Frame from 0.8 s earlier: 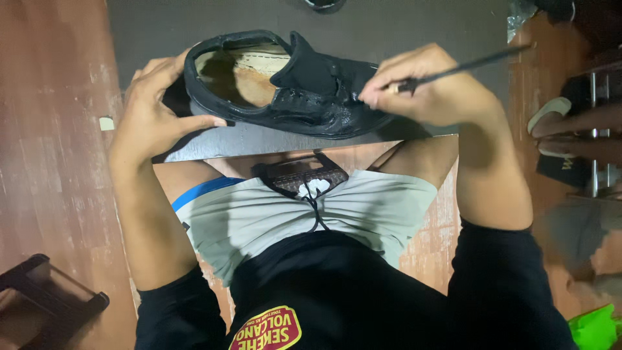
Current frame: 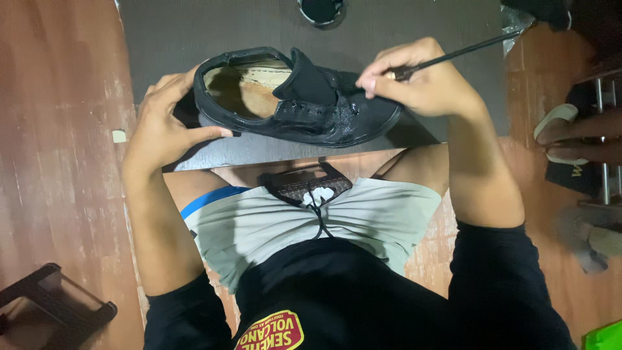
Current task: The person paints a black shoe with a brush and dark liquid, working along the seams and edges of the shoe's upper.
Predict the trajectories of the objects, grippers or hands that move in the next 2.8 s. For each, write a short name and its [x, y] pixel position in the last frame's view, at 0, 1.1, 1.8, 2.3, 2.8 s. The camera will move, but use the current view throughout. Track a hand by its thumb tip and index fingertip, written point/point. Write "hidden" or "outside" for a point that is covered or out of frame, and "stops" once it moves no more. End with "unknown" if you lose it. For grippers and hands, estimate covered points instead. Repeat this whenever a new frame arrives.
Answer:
thin black paintbrush: [437, 60] [431, 64] [429, 90] [433, 75] hidden
right hand: [361, 83]/[360, 88] [364, 85]/[361, 89] [363, 120]/[362, 123] [368, 99]/[361, 99] unknown

